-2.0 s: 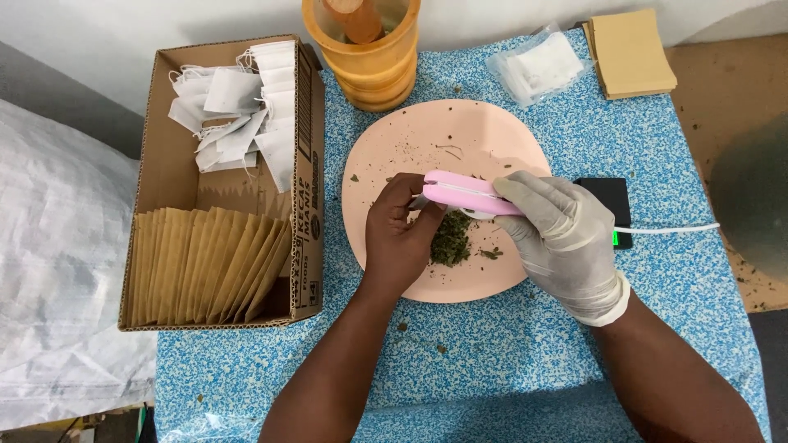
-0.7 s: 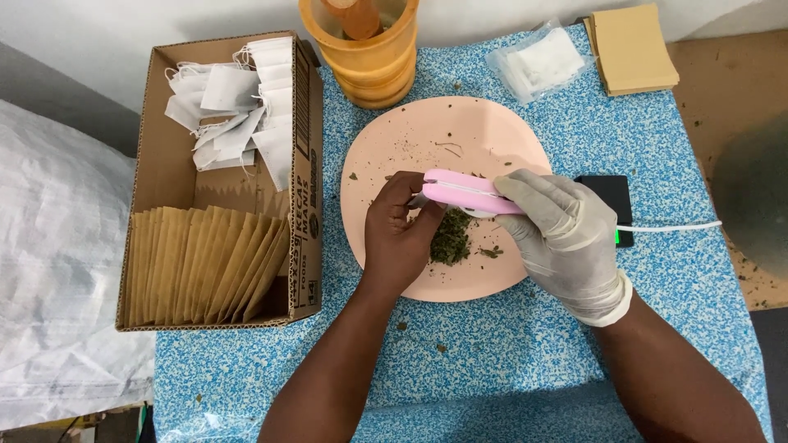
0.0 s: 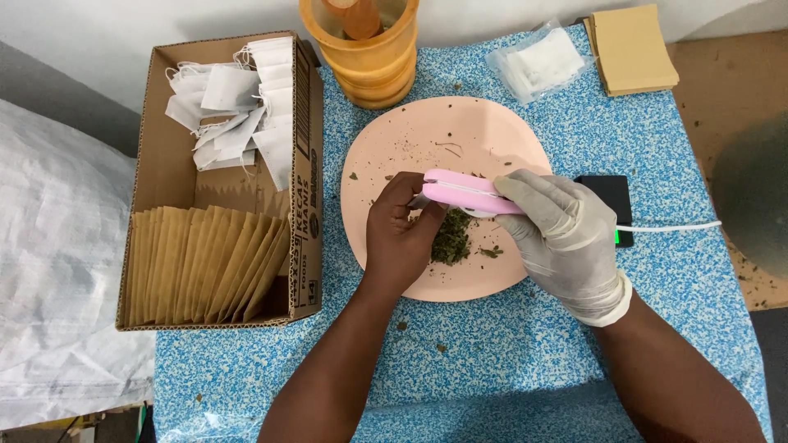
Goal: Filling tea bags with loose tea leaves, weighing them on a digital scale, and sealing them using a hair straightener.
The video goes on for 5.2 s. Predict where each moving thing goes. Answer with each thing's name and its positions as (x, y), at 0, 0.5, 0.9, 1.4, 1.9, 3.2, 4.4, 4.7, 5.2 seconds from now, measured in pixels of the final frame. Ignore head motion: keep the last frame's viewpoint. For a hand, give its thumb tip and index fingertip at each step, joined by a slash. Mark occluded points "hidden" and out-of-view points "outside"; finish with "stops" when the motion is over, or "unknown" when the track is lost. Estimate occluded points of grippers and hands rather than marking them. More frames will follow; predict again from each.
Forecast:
pink hair straightener: (490, 196) (491, 196) (491, 197) (491, 197) (491, 196) (489, 197) (642, 152) (660, 166) (660, 166)
white filled tea bag: (420, 201) (420, 202) (420, 201) (420, 202) (419, 202) (420, 203) (432, 250) (421, 292) (412, 292)
left hand: (440, 195)/(445, 189) (441, 195)/(447, 188) (439, 195)/(447, 188) (441, 194)/(446, 186) (441, 194)/(447, 189) (442, 197)/(447, 191) (423, 258)/(417, 240) (412, 295)/(413, 283) (400, 289)/(395, 275)
right hand: (487, 209)/(497, 181) (487, 211)/(499, 181) (488, 210)/(499, 181) (487, 212)/(497, 181) (487, 209)/(498, 180) (487, 210)/(498, 179) (646, 167)/(655, 145) (679, 110)/(681, 88) (642, 91)/(630, 77)

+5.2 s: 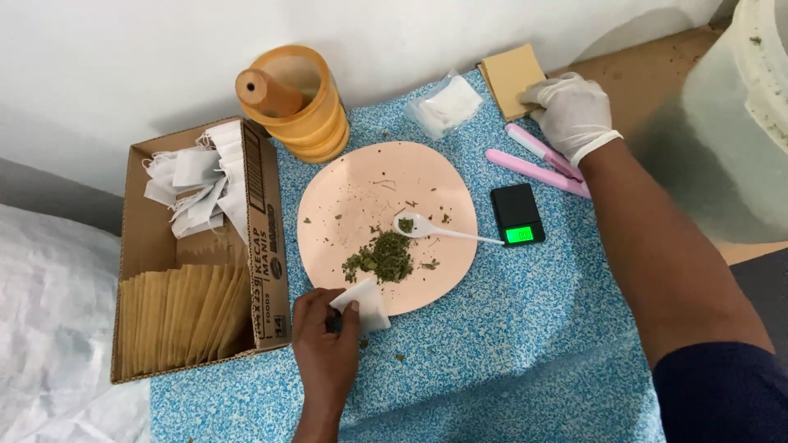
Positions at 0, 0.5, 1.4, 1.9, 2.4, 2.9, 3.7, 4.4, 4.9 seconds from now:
brown kraft paper pouch: (513, 79) (514, 78) (401, 153) (354, 173) (369, 168) (370, 165) (359, 179) (340, 198) (332, 199)
left hand: (351, 305)/(346, 294) (350, 308)/(321, 281) (363, 227)/(357, 206) (374, 214)/(356, 184) (369, 222)/(364, 202) (357, 222)/(359, 205) (358, 225)/(362, 208) (352, 217)/(358, 205) (346, 215)/(349, 204)
right hand: (532, 109)/(521, 100) (536, 107)/(530, 97) (415, 157)/(424, 151) (368, 209)/(379, 198) (371, 207)/(375, 200) (365, 212)/(371, 195) (380, 217)/(367, 196) (389, 224)/(374, 204) (380, 214)/(367, 202)

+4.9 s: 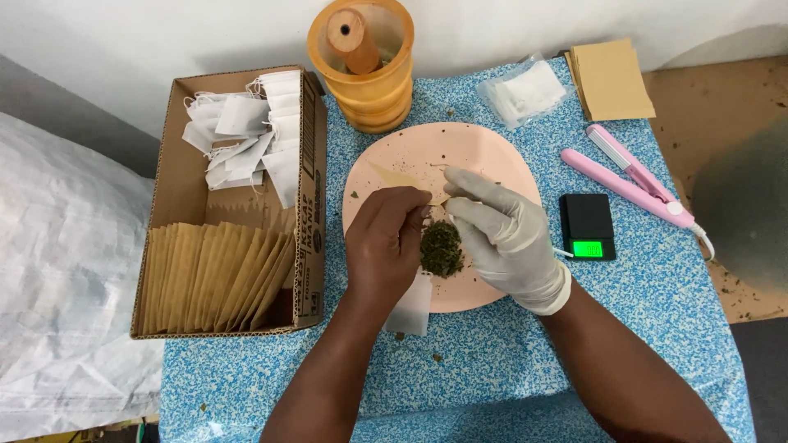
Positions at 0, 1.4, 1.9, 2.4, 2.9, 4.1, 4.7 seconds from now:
brown kraft paper pouch: (406, 183) (429, 199) (427, 195) (435, 198) (438, 201) (455, 204) (454, 237)
left hand: (419, 204)/(426, 193) (417, 206)/(424, 196) (411, 204)/(419, 194) (407, 201)/(415, 191) (409, 203)/(415, 193) (389, 196)/(397, 188) (434, 275)/(456, 182)
right hand: (455, 209)/(447, 194) (449, 214)/(457, 204) (443, 219)/(450, 188) (448, 214)/(458, 173) (445, 219)/(460, 167) (466, 216)/(493, 160) (460, 229)/(478, 173)

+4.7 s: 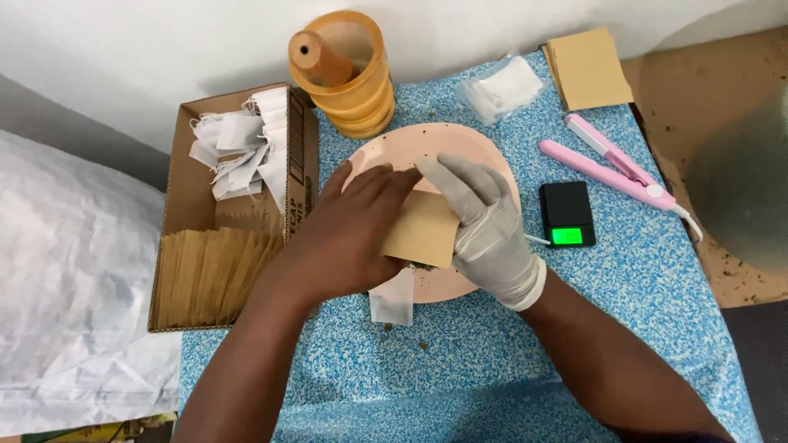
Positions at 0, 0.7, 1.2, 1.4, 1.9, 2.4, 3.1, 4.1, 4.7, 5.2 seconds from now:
brown kraft paper pouch: (416, 226) (399, 208) (404, 218) (405, 220) (404, 210) (405, 214) (402, 203) (406, 204) (398, 204) (410, 230)
left hand: (403, 263)/(416, 175) (388, 247)/(407, 174) (386, 253)/(417, 183) (391, 250)/(423, 182) (363, 226)/(405, 168) (354, 224)/(401, 179) (350, 189)/(374, 167) (351, 193)/(361, 185) (340, 232)/(367, 161) (390, 255)/(420, 183)
right hand: (421, 218)/(430, 165) (426, 228)/(423, 220) (410, 245)/(407, 229) (412, 243)/(399, 221) (418, 240)/(403, 214) (415, 239)/(392, 210) (410, 239)/(397, 205) (418, 229)/(408, 191) (416, 235)/(398, 204) (423, 235)/(410, 230)

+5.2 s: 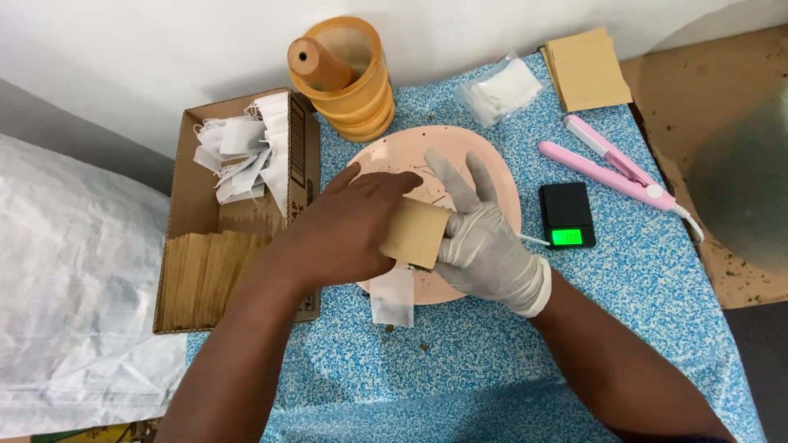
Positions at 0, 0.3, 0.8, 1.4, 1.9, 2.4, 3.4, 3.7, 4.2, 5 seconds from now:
white filled tea bag: (393, 297) (393, 297) (393, 297) (393, 297) (393, 305) (417, 233) (403, 169) (400, 175) stops
brown kraft paper pouch: (409, 230) (406, 235) (396, 242) (325, 275) (331, 273) (358, 233) (387, 202) stops
left hand: (390, 256)/(419, 184) (392, 262)/(416, 211) (388, 273)/(405, 210) (362, 288)/(327, 228) (366, 288)/(329, 231) (382, 251)/(343, 191) (409, 237)/(370, 164) (410, 236)/(370, 164) (410, 236)/(366, 163) (406, 230)/(357, 162)
right hand: (421, 235)/(409, 231) (425, 238)/(405, 234) (431, 227)/(404, 233) (388, 263)/(380, 245) (389, 277)/(376, 253) (414, 228)/(420, 197) (425, 158)/(434, 115) (421, 165)/(428, 125) (425, 166)/(429, 127) (428, 160)/(430, 124)

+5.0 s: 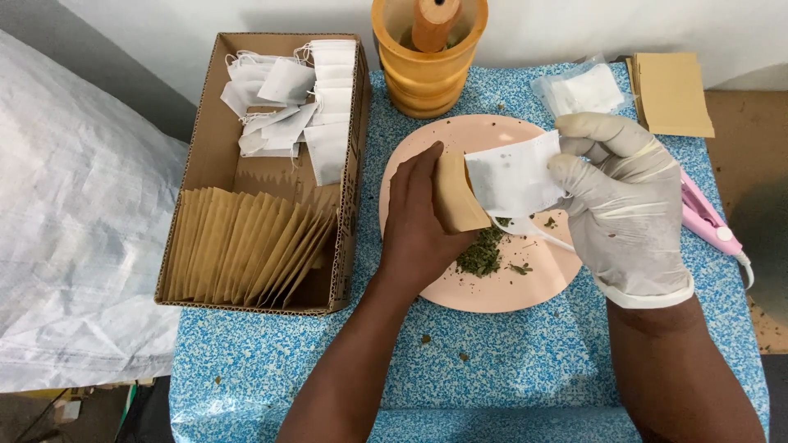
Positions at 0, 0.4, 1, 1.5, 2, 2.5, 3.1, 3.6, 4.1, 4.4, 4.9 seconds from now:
white filled tea bag: (513, 176) (512, 174) (508, 177) (497, 183) (498, 183) (498, 177) (497, 190) hidden hidden hidden hidden
brown kraft paper pouch: (457, 193) (454, 191) (460, 193) (464, 196) (466, 197) (469, 198) (471, 200) (476, 202) (481, 210) (484, 215) (484, 219)
left hand: (475, 233)/(438, 146) (470, 229)/(433, 145) (479, 227)/(440, 146) (477, 229)/(442, 151) (475, 231)/(443, 152) (474, 233)/(448, 154) (480, 232)/(451, 157) (478, 245)/(459, 157) (476, 250)/(469, 161) (474, 252)/(478, 167) (467, 252)/(481, 170)
right hand: (555, 165)/(567, 123) (553, 163)/(566, 125) (540, 167)/(553, 129) (525, 174)/(534, 137) (521, 175)/(532, 139) (497, 183)/(507, 145) (510, 188)/(518, 147) (504, 192)/(503, 155) (506, 203)/(499, 153) (510, 210)/(496, 156) (506, 222)/(482, 155)

